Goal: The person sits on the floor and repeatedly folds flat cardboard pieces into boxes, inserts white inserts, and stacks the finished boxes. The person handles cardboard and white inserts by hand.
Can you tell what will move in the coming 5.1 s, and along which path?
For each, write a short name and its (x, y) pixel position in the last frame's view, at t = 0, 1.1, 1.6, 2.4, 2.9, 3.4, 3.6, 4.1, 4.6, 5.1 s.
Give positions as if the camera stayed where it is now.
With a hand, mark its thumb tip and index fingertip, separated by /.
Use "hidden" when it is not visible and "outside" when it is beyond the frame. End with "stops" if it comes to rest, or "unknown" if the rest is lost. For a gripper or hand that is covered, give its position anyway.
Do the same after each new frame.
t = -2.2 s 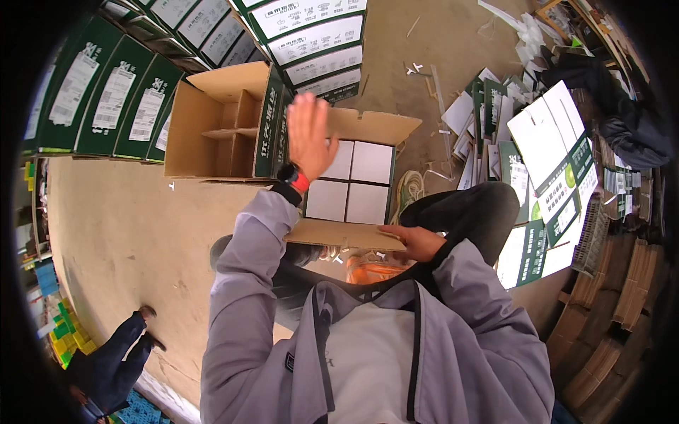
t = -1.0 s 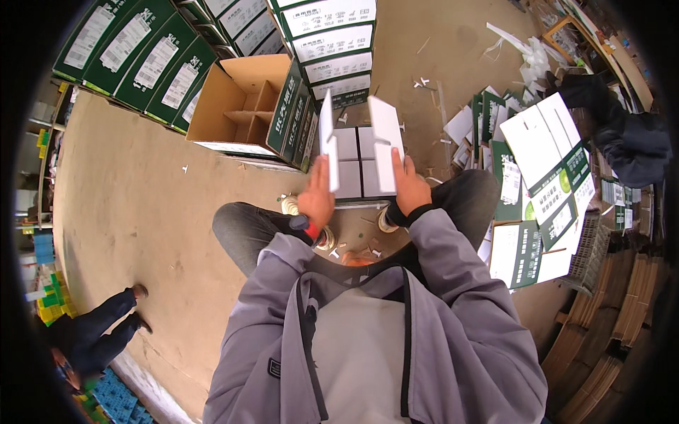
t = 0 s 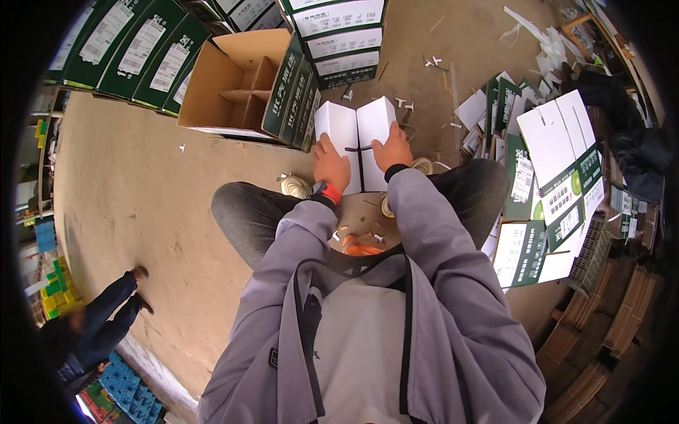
green and white cardboard box: (359, 148) (367, 142) (351, 147) (365, 165) (367, 141) (391, 115) (383, 83) (218, 49) (224, 74) (220, 69)
left hand: (344, 156)/(321, 134) (313, 136)/(323, 131) (301, 155)/(299, 162) (319, 181)/(314, 175) (324, 167)/(320, 163) (292, 134)/(289, 119) (269, 139)/(259, 119) (281, 162)/(278, 143) (280, 155)/(275, 142) (260, 146)/(254, 133)
right hand: (374, 142)/(396, 122) (417, 133)/(401, 132) (399, 164)/(398, 167) (368, 166)/(369, 171) (370, 192)/(378, 177) (436, 145)/(450, 138) (478, 78)/(491, 75) outside (209, 74)/(223, 58) (234, 140)/(220, 109)

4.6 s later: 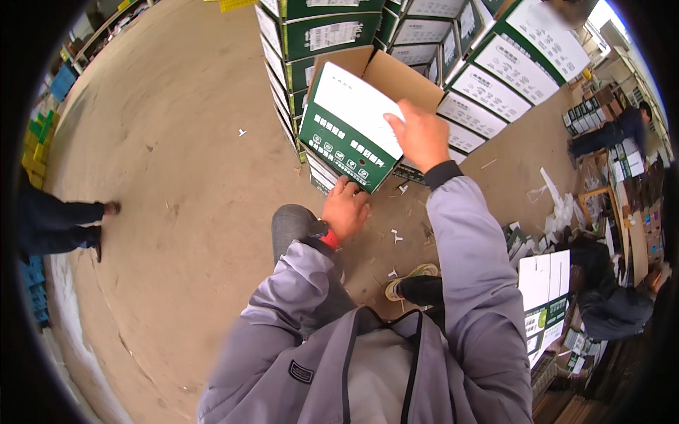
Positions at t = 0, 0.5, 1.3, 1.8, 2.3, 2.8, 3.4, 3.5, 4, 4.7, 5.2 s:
green and white cardboard box: (544, 302) (544, 302) (541, 303) (587, 291) (508, 255) (443, 250) (441, 251) (430, 247) (439, 242) (431, 229) (433, 232)
left hand: (364, 206)/(366, 195) (350, 189)/(353, 177) (377, 153)/(380, 136) (407, 201)/(411, 174) (356, 187)/(367, 182) (345, 179)/(344, 177) (339, 186)/(342, 184) (339, 185)/(343, 184) (350, 183)/(346, 179) (375, 193)/(365, 188) (376, 196)/(367, 191)
right hand: (386, 118)/(401, 116) (367, 177)/(380, 149) (509, 265)/(527, 268) (597, 311)/(602, 303) (554, 254)/(547, 242) (483, 262)/(477, 252) (467, 264)/(464, 249) (475, 258)/(472, 245) (420, 232)/(423, 220) (405, 212)/(414, 199) (436, 193)/(440, 189)

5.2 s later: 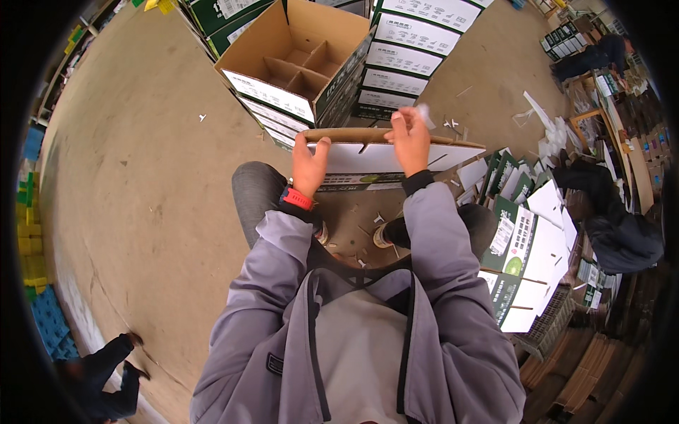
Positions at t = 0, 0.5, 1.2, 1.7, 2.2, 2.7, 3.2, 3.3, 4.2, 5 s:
green and white cardboard box: (382, 159) (393, 169) (391, 169) (398, 163) (390, 163) (386, 159) (383, 167) (382, 168) (382, 162) (387, 171)
left hand: (326, 139)/(318, 136) (331, 144)/(333, 130) (364, 153)/(358, 150) (352, 143)/(342, 140) (343, 145)/(344, 120) (371, 170)/(376, 140) (367, 173)/(379, 149) (371, 172)/(385, 149) (375, 112)/(381, 103) (350, 186)/(350, 153)
right hand: (390, 121)/(395, 117) (447, 169)/(452, 157) (441, 174)/(445, 165) (453, 183)/(450, 180) (431, 186)/(429, 183) (398, 176)/(387, 161) (393, 178)/(432, 161) (390, 182)/(424, 158) (408, 195)/(413, 201) (420, 200)/(428, 171)

